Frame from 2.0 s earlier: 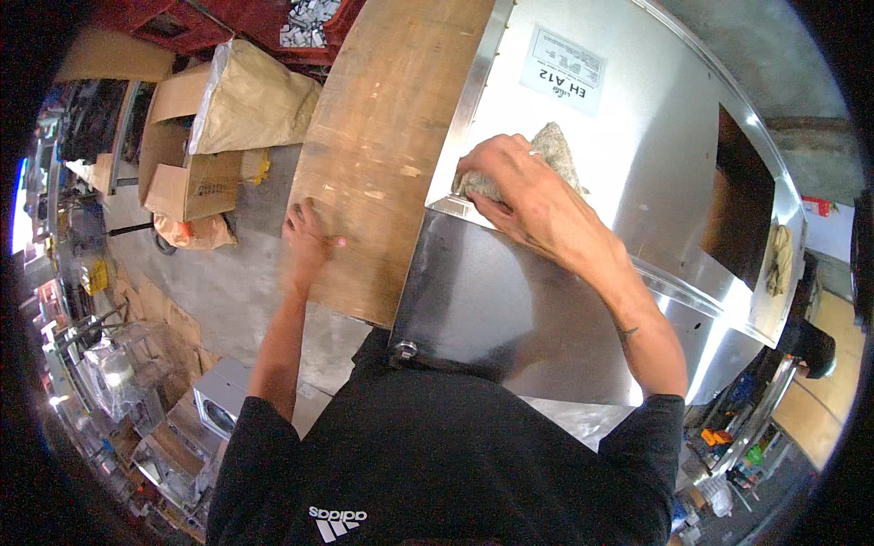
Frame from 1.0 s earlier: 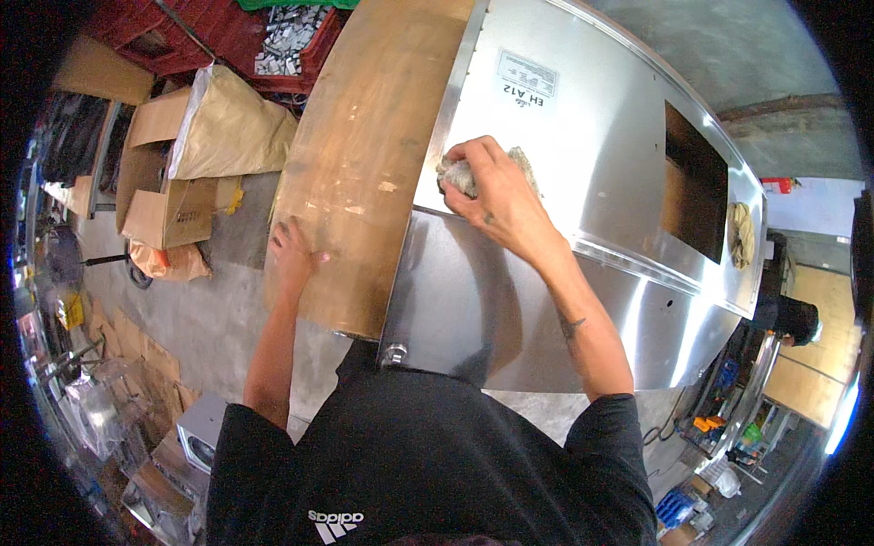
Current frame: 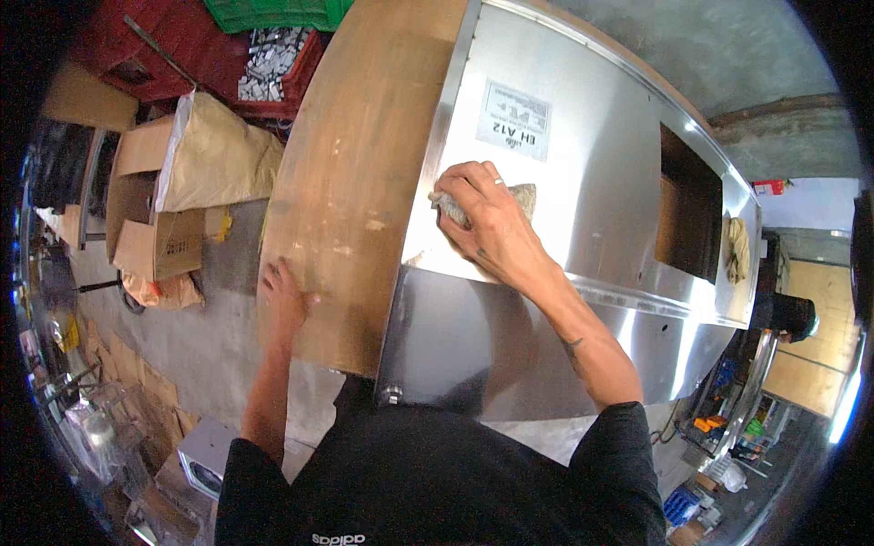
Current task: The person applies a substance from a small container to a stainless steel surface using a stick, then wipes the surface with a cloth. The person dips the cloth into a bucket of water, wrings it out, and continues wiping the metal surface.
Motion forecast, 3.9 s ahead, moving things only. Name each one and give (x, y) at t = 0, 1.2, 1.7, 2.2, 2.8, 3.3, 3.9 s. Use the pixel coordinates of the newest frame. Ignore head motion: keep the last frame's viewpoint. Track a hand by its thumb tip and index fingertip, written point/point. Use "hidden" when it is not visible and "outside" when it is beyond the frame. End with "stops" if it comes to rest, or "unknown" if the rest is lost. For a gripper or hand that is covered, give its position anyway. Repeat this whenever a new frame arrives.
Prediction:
grey wiping cloth: (471, 206) (497, 13) (475, 140) (500, 11) (494, 40) (502, 21) outside
right hand: (452, 205)/(448, 179) (487, 21)/(493, 6) (470, 144)/(468, 121) (492, 18)/(499, 3) (488, 46)/(491, 29) (491, 28)/(496, 14) outside

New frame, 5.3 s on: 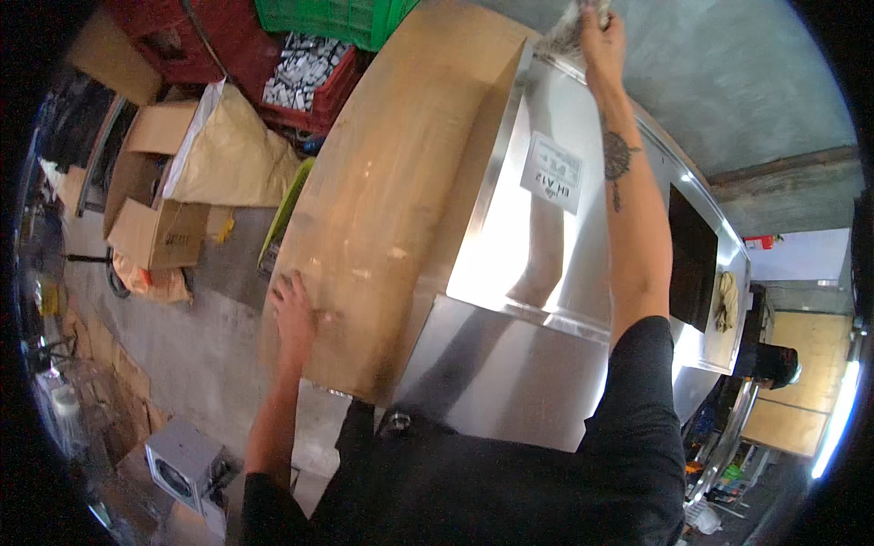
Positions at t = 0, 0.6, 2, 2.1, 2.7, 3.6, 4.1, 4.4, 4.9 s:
grey wiping cloth: (568, 30) (374, 449) (642, 504) (658, 501) (728, 400) (718, 356) (724, 364) (747, 346) (727, 347)
left hand: (326, 315)/(295, 268) (307, 364)/(318, 286) (657, 496)/(654, 489) (662, 494)/(661, 488) (714, 380)/(712, 368) (716, 314)/(720, 303) stops
right hand: (591, 10)/(597, 12) (409, 472)/(413, 439) (644, 518)/(643, 504) (660, 507)/(664, 495) (724, 402)/(727, 397) (712, 368)/(717, 359) (719, 372)/(725, 363) (741, 358)/(745, 348) (729, 357)/(730, 346)

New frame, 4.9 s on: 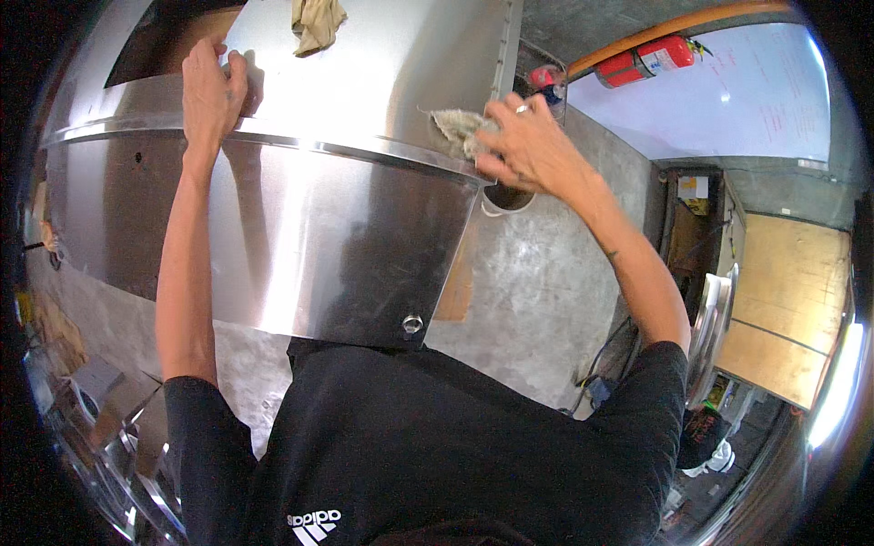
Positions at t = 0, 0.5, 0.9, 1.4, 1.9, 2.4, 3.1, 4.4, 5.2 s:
grey wiping cloth: (462, 132) (461, 134) (462, 130) (460, 120) (465, 92) (482, 51) (464, 119) (495, 36) outside
left hand: (234, 52)/(218, 36) (235, 49)/(219, 32) (235, 49)/(218, 35) (227, 59)/(212, 44) (217, 62)/(204, 48) (225, 64)/(212, 50) (231, 60)/(222, 44) (231, 62)/(223, 46) (228, 63)/(217, 49)
right hand: (481, 156)/(487, 136) (478, 172)/(481, 152) (476, 163)/(480, 158) (489, 145)/(491, 129) (491, 123)/(491, 104) (514, 79)/(501, 60) (502, 150)/(488, 132) (513, 58)/(519, 52) outside

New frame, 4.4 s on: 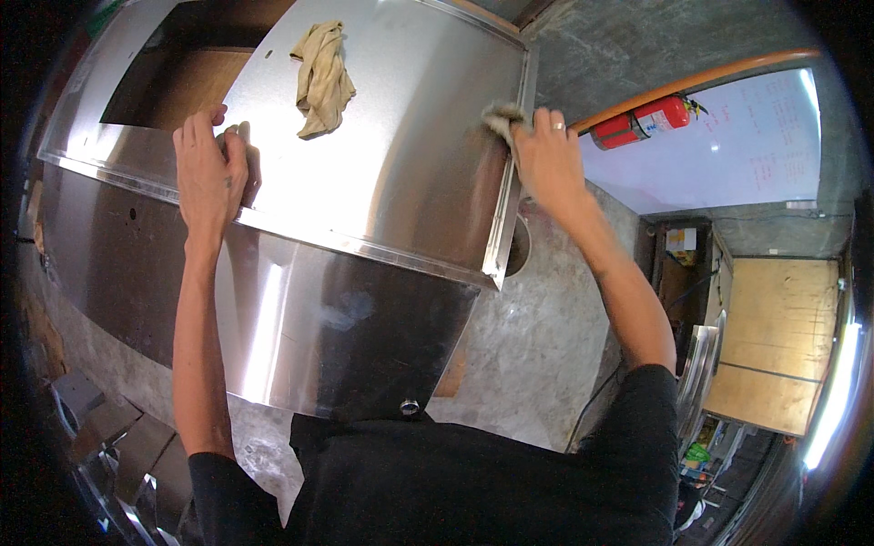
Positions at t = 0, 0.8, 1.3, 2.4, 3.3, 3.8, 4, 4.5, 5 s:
grey wiping cloth: (503, 120) (511, 55) (494, 103) (515, 53) (513, 45) (506, 68) (494, 110) (473, 217) (575, 50)
right hand: (519, 146)/(525, 138) (509, 66)/(520, 70) (494, 119)/(507, 116) (505, 57)/(518, 68) (501, 46)/(518, 58) (500, 82)/(512, 83) (488, 138)/(510, 131) (479, 248)/(494, 240) (585, 44)/(577, 55)

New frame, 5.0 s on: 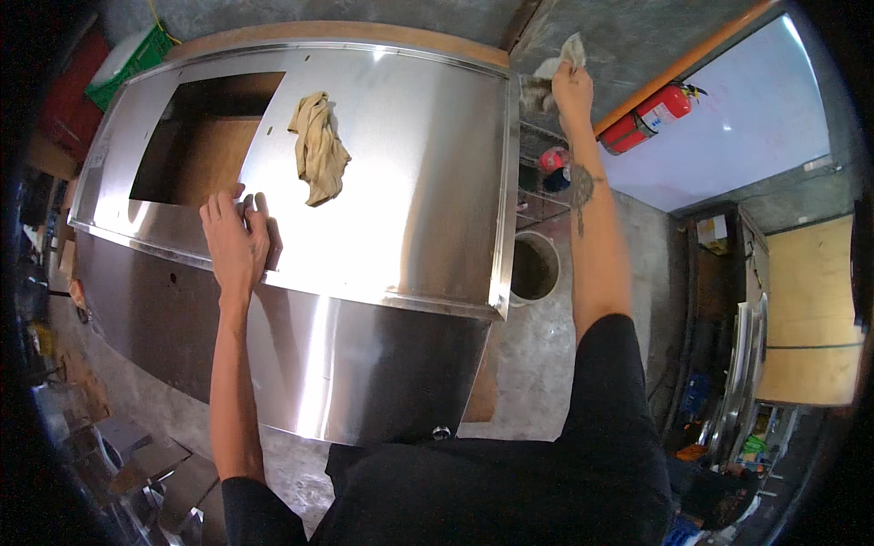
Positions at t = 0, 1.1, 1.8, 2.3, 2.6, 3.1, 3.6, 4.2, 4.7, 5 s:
grey wiping cloth: (557, 68) (563, 153) (588, 390) (502, 344) (504, 298) (490, 283) (488, 285) (515, 334) (490, 334) (488, 321)
left hand: (248, 210)/(237, 189) (254, 207)/(243, 186) (264, 188)/(252, 166) (305, 191)/(292, 167) (330, 203)/(315, 182) (333, 210)/(316, 189) (333, 214)/(317, 190) (339, 211)/(322, 183) (359, 217)/(345, 188) (367, 219)/(354, 189)
right hand: (564, 60)/(561, 72) (572, 134)/(573, 145) (629, 393)/(629, 378) (504, 329)/(516, 315) (499, 300)/(495, 287) (484, 291)/(483, 275) (484, 297)/(482, 282) (509, 338)/(519, 327) (479, 344)/(487, 327) (483, 329)/(492, 314)

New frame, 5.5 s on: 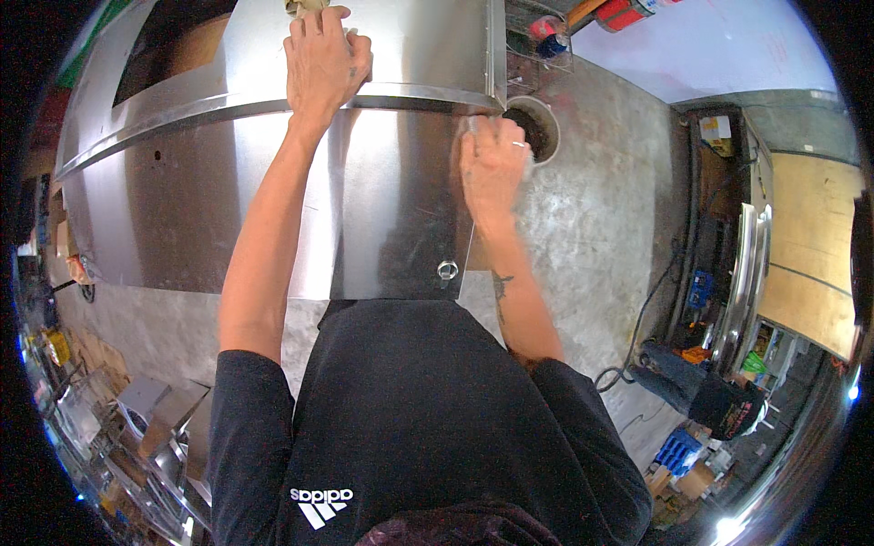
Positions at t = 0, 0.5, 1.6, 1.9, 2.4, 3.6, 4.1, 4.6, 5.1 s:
grey wiping cloth: (478, 127) (547, 187) (358, 280) (335, 149) (309, 134) (175, 141) (185, 139) (137, 150) (142, 155)
left hand: (355, 35)/(342, 12) (346, 38)/(333, 15) (336, 265)/(318, 234) (283, 289)/(293, 269) (253, 326)/(256, 311) (279, 382)/(277, 374) (259, 396)/(257, 388) (263, 402)/(261, 395) (265, 399)/(263, 394)
right hand: (469, 137)/(480, 117) (543, 185)/(553, 175) (345, 271)/(353, 211) (331, 156)/(336, 134) (311, 145)/(315, 124) (182, 152)/(180, 140) (188, 146)/(187, 136) (138, 154)/(137, 146) (141, 158)/(140, 148)

